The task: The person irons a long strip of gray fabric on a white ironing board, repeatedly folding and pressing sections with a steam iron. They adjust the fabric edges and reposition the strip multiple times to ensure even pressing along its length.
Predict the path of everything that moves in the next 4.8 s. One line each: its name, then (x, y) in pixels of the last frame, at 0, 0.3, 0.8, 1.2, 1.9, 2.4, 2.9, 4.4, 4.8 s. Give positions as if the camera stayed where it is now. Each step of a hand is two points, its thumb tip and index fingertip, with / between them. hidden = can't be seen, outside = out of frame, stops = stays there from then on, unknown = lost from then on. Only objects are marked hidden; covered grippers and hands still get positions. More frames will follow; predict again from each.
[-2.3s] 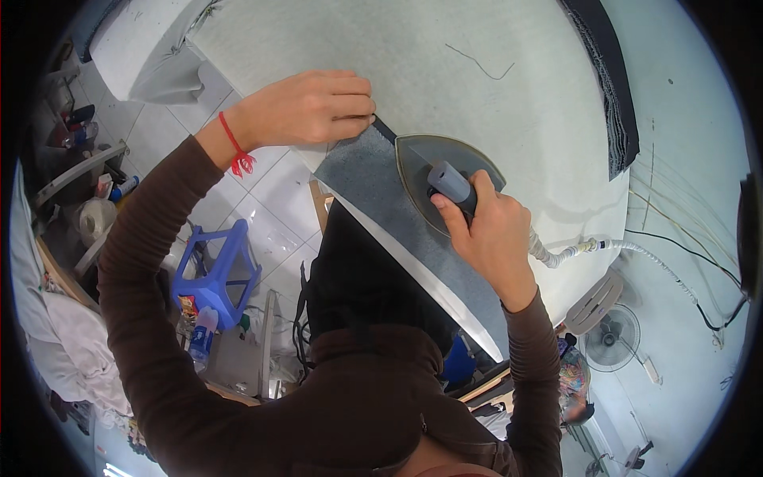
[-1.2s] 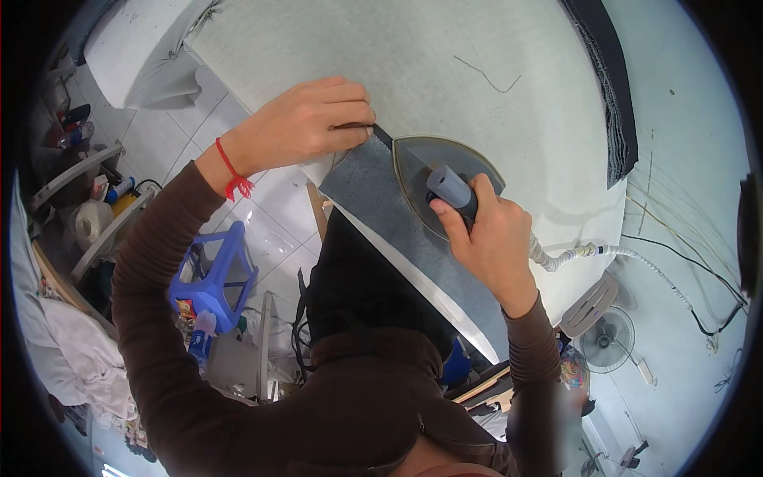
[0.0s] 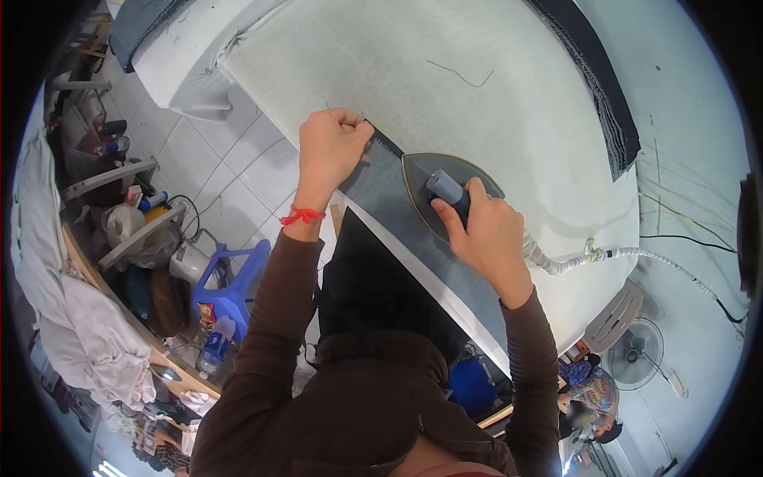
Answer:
steam iron: (447, 192) (444, 187) (437, 176) (426, 166) (411, 161) (495, 259) (496, 276) (514, 281) (504, 268)
gray fabric strip: (423, 238) (422, 235) (421, 234) (417, 227) (435, 246) (462, 262) (465, 265) (481, 279) (478, 271)
left hand: (366, 123)/(364, 131) (362, 128)/(359, 134) (364, 128)/(351, 135) (363, 132)/(348, 136) (258, 104)/(252, 114) (354, 116)/(329, 112) (342, 109)/(324, 106) (414, 187)/(430, 187) (414, 191)/(427, 190)
right hand: (435, 203)/(469, 201) (432, 198)/(466, 198) (422, 185)/(458, 184) (412, 176)/(451, 173) (391, 163)/(433, 169) (487, 263)/(506, 264) (485, 284)/(504, 283) (517, 281)/(525, 287) (500, 271)/(515, 275)

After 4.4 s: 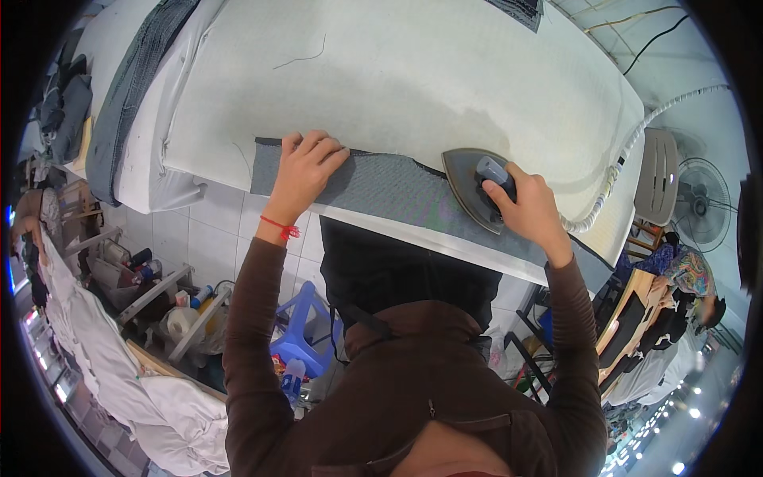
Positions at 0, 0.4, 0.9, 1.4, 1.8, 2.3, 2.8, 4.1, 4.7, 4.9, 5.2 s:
steam iron: (485, 186) (465, 180) (482, 183) (477, 180) (483, 176) (485, 179) (499, 194) (474, 185) (463, 181) (461, 180) (457, 179)
gray fabric strip: (432, 200) (423, 197) (428, 201) (428, 203) (430, 203) (432, 204) (436, 209) (426, 213) (416, 212) stops
left hand: (334, 161)/(344, 152) (333, 164)/(341, 156) (394, 169)/(403, 158) (390, 186)/(405, 168) (406, 175)/(416, 163) (409, 171)/(415, 166) (405, 188)/(419, 169) (400, 192)/(412, 173) (379, 195)/(394, 168) (372, 194)/(381, 166) (378, 192)/(383, 165)
right hand: (484, 184)/(506, 187) (459, 184)/(484, 180) (477, 188)/(500, 187) (470, 189)/(494, 185) (477, 183)/(500, 180) (481, 184)/(502, 181) (496, 206)/(517, 200) (466, 199)/(491, 188) (456, 200)/(482, 189) stops

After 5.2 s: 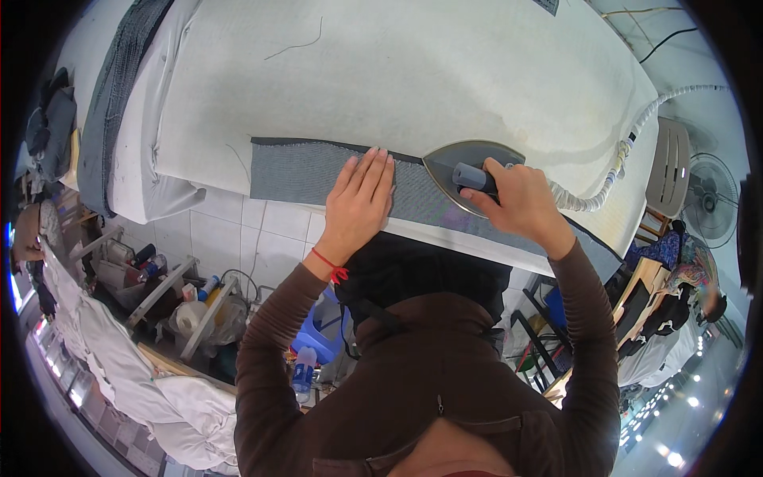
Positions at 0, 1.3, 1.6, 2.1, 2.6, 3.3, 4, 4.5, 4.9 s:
steam iron: (472, 174) (453, 167) (450, 167) (428, 158) (485, 157) (444, 157) (378, 148) (318, 140) (297, 131)
gray fabric strip: (427, 199) (427, 199) (427, 199) (427, 199) (422, 183) (419, 183) (427, 201) (428, 193) (428, 193)
left hand: (386, 187)/(391, 158) (373, 183)/(370, 149) (372, 183)/(363, 147) (337, 169)/(332, 146) (282, 139)/(273, 149) (324, 174)/(337, 148) (295, 136)/(281, 139) (227, 150)/(227, 147) (199, 168)/(203, 161)
right hand: (466, 193)/(494, 183) (441, 185)/(474, 175) (437, 183)/(470, 172) (417, 175)/(449, 160) (480, 161)/(506, 157) (430, 171)/(462, 158) (363, 166)/(395, 148) (299, 160)/(336, 142) (271, 155)/(312, 137)

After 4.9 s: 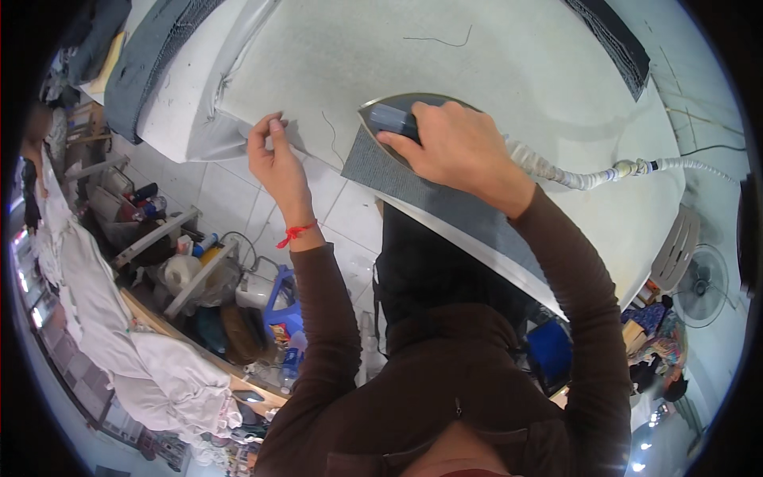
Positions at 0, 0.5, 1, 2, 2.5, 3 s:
steam iron: (415, 124) (572, 229) (625, 197) stops
gray fabric strip: (459, 210) (459, 210) (479, 209) (486, 233) (467, 219) (472, 220)
left hand: (276, 120)/(279, 114) (341, 115)/(324, 110) (317, 92)/(294, 92) (137, 25)/(124, 34) (113, 57)/(112, 54) (546, 262)/(541, 259)
right hand: (387, 139)/(429, 136) (569, 238)/(583, 226) (664, 274)/(666, 275) (582, 325)/(586, 326) (592, 298)/(588, 305) (608, 303)/(603, 302)

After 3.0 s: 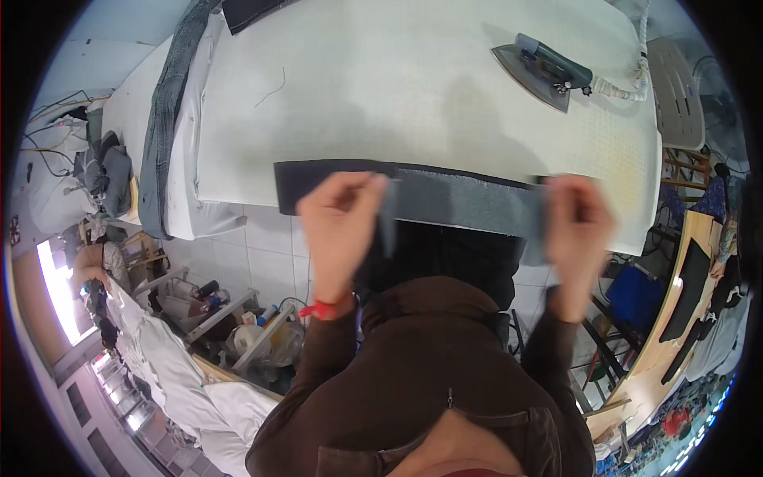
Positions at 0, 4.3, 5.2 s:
gray fabric strip: hidden (152, 97) (286, 187)
left hand: (380, 178)/(376, 179) (149, 103)/(150, 102) (351, 190)/(331, 175)

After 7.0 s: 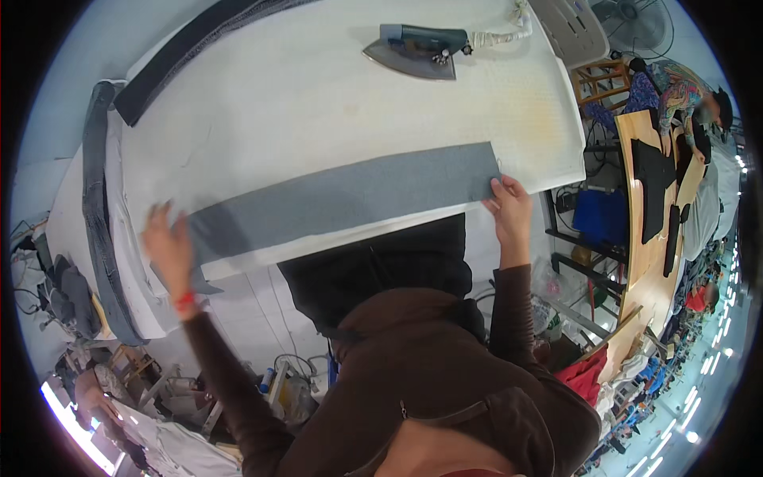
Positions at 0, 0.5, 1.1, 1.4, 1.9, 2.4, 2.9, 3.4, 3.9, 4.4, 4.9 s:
gray fabric strip: (322, 200) (294, 210) (327, 196) (325, 199) (336, 197) (328, 195) (324, 199) (335, 196) stops
left hand: (184, 219)/(171, 204) (278, 222)/(248, 205) (334, 201)/(309, 175) (354, 204)/(321, 172) (404, 167)/(393, 148) (401, 168)/(391, 151) (409, 159)/(403, 148) (448, 148)/(453, 144) (445, 158)/(457, 149) (447, 165)/(456, 152) (467, 180)/(464, 147)
right hand: (495, 179)/(496, 175) (500, 155)/(501, 153) (496, 162)/(502, 162) (493, 162)/(496, 161) (523, 141)/(524, 135) (503, 162)/(506, 156) (485, 141)/(482, 134) (484, 142)/(482, 137) (489, 150)/(481, 142) (490, 158)/(481, 146) (485, 182)/(482, 149)

